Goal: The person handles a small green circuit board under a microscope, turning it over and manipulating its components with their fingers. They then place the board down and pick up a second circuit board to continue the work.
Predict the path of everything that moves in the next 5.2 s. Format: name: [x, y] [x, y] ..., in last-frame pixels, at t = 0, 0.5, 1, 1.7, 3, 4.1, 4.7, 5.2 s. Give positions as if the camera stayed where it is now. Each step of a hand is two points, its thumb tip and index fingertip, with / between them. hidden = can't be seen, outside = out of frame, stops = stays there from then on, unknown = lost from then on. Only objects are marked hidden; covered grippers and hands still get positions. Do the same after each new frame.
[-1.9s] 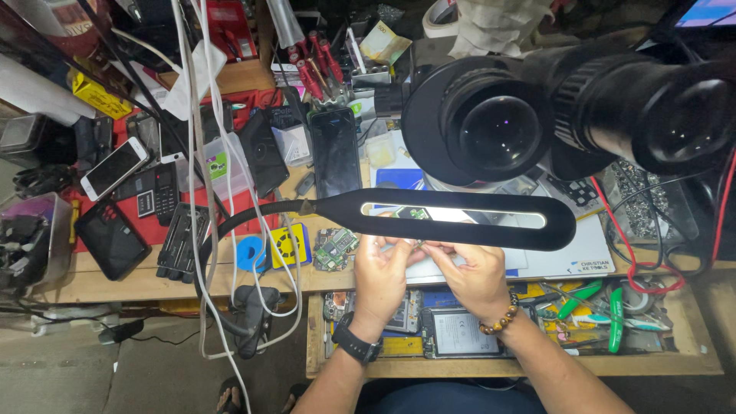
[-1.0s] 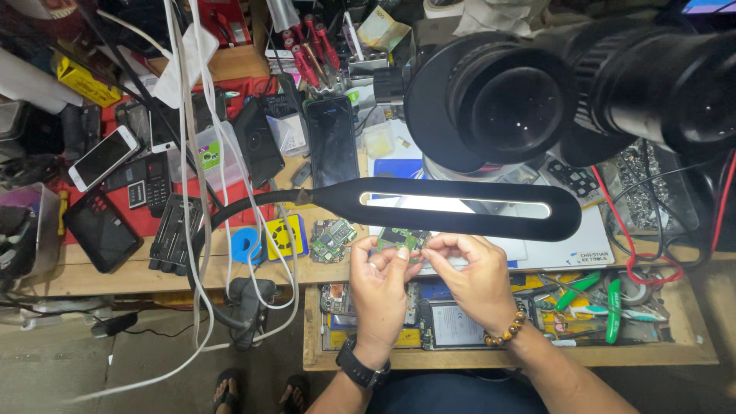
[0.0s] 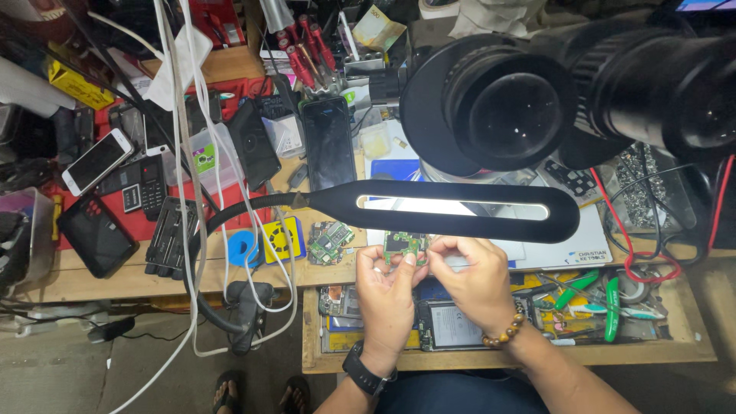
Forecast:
left hand: [411, 258]/[393, 249] [398, 254]/[383, 247] [400, 257]/[388, 238] [409, 262]/[401, 246] [399, 261]/[390, 240] [402, 259]/[391, 230] [403, 257]/[387, 226] [397, 252]/[382, 223]
right hand: [432, 255]/[436, 247] [445, 245]/[444, 233] [440, 244]/[438, 233] [433, 249]/[430, 244] [435, 259]/[435, 238] [443, 252]/[442, 235] [440, 252]/[438, 234] [453, 241]/[445, 230]

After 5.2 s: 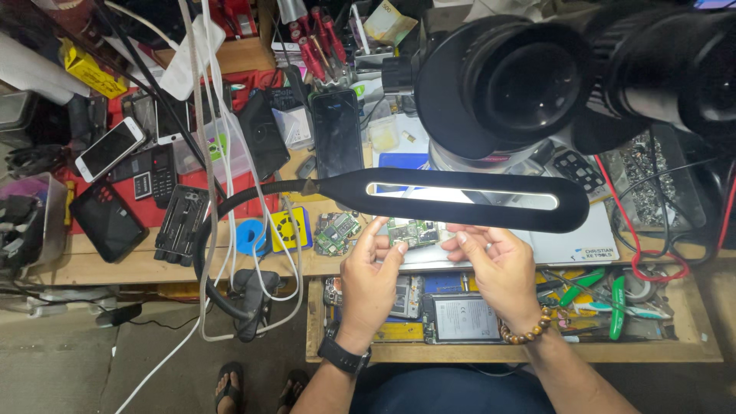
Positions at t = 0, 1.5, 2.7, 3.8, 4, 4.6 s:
right hand: [460, 236]/[452, 225] [475, 234]/[465, 226] [473, 242]/[471, 230] [472, 241]/[471, 229] [461, 245]/[461, 232] [447, 233]/[452, 221]

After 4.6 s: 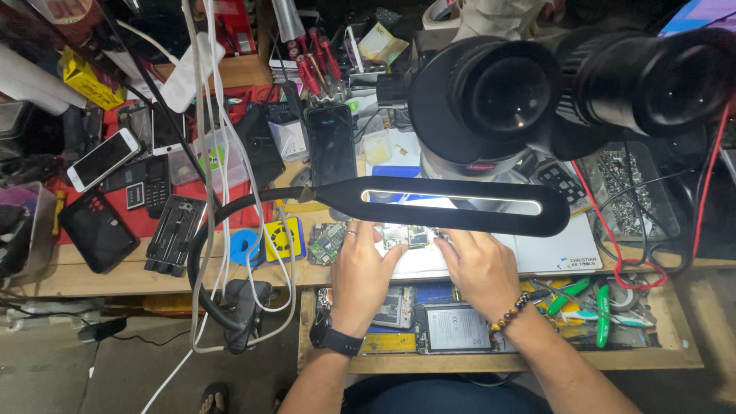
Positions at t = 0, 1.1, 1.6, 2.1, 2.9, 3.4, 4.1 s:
small green circuit board: [405, 236] [401, 242] [406, 242] [411, 246] [412, 248] [413, 248] [418, 250]
left hand: [404, 248]/[379, 225] [389, 232]/[393, 217] [411, 243]/[407, 227] [418, 244]/[414, 227] [424, 243]/[417, 234] [424, 243]/[416, 233] [429, 249]/[422, 239]

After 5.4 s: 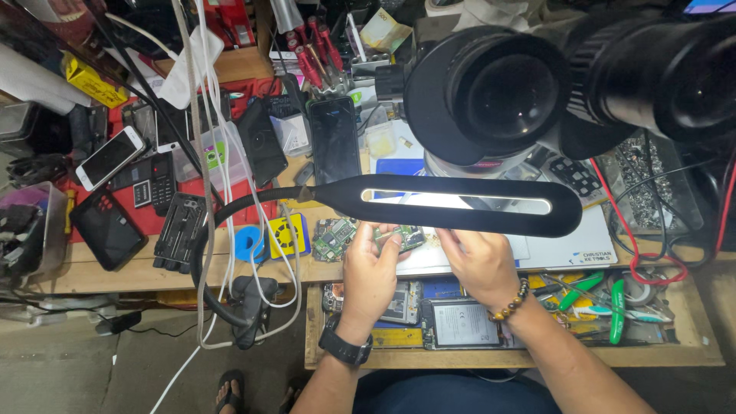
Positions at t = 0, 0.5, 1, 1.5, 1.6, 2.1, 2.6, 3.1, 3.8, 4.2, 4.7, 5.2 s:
small green circuit board: [401, 238] [412, 239] [413, 236] [406, 242] [405, 241] [407, 235] [413, 238] [410, 245] [422, 246] stops
left hand: [399, 236]/[399, 226] [401, 239]/[406, 227] [408, 240]/[407, 234] [404, 235]/[406, 224] [401, 235]/[400, 219] [403, 236]/[397, 223] [409, 242]/[397, 236] [407, 246]/[396, 226] [398, 239]/[400, 231] [399, 240]/[405, 230] [408, 242]/[415, 232] [411, 242]/[423, 236]
right hand: [439, 229]/[438, 223] [441, 243]/[439, 227] [449, 231]/[445, 224] [448, 234]/[447, 228] [445, 236]/[446, 229] [443, 238]/[443, 228] [448, 237]/[445, 229] [450, 238]/[449, 229] [451, 239]/[450, 230] [446, 244]/[442, 231] [440, 244]/[433, 230] [430, 249]/[426, 236]

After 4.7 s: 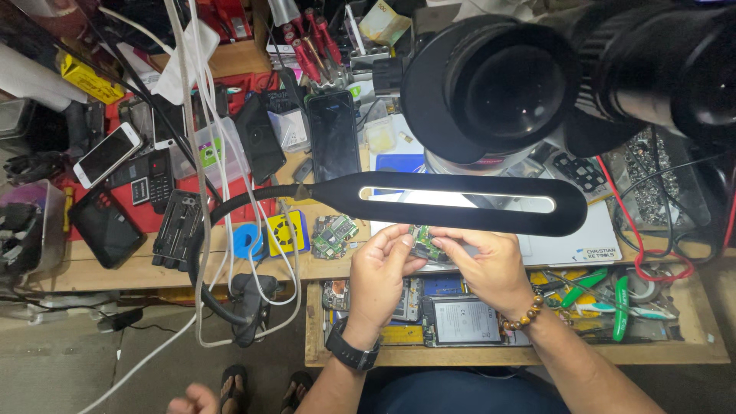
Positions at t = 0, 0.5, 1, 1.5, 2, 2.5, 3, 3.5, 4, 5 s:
small green circuit board: [425, 243] [423, 245] [433, 244] [432, 245] [433, 247] [433, 246] [436, 245] stops
left hand: [408, 238]/[415, 228] [411, 238]/[424, 232] [416, 240]/[425, 234] [415, 241]/[424, 237] [414, 243]/[428, 237] [417, 244]/[428, 237] [415, 240]/[423, 236] [417, 241]/[433, 233] [413, 244]/[429, 234] [416, 248]/[427, 232]
right hand: [441, 241]/[434, 226] [431, 246]/[427, 233] [433, 248]/[432, 232] [432, 251]/[432, 237] [432, 254]/[431, 241] [433, 254]/[432, 240] [433, 257]/[436, 233] [437, 251]/[438, 236] [434, 261]/[435, 247] [434, 257]/[439, 236]

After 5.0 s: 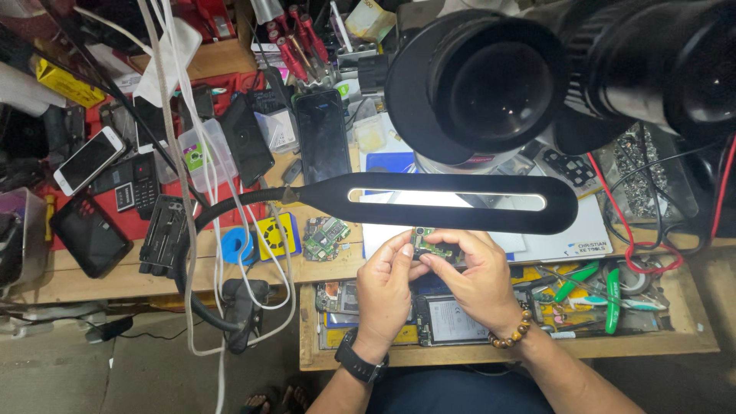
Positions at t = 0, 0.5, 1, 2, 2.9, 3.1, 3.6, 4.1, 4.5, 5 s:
small green circuit board: [434, 246] [434, 243] [420, 241] [402, 238] [414, 246] [412, 245] [411, 247] [411, 248] [403, 244] [392, 239]
left hand: [409, 247]/[419, 230] [410, 249]/[417, 232] [394, 246]/[395, 227] [402, 244]/[399, 225] [414, 253]/[398, 229] [418, 249]/[403, 226] [418, 242]/[407, 230] [418, 242]/[407, 222] [406, 236]/[397, 224] [378, 233]/[379, 217]
right hand: [427, 256]/[431, 234] [426, 257]/[427, 244] [447, 242]/[446, 231] [451, 235]/[442, 227] [440, 247]/[436, 233] [437, 249]/[431, 235] [435, 251]/[431, 236] [439, 253]/[434, 238] [456, 238]/[452, 230] [447, 235]/[444, 224]

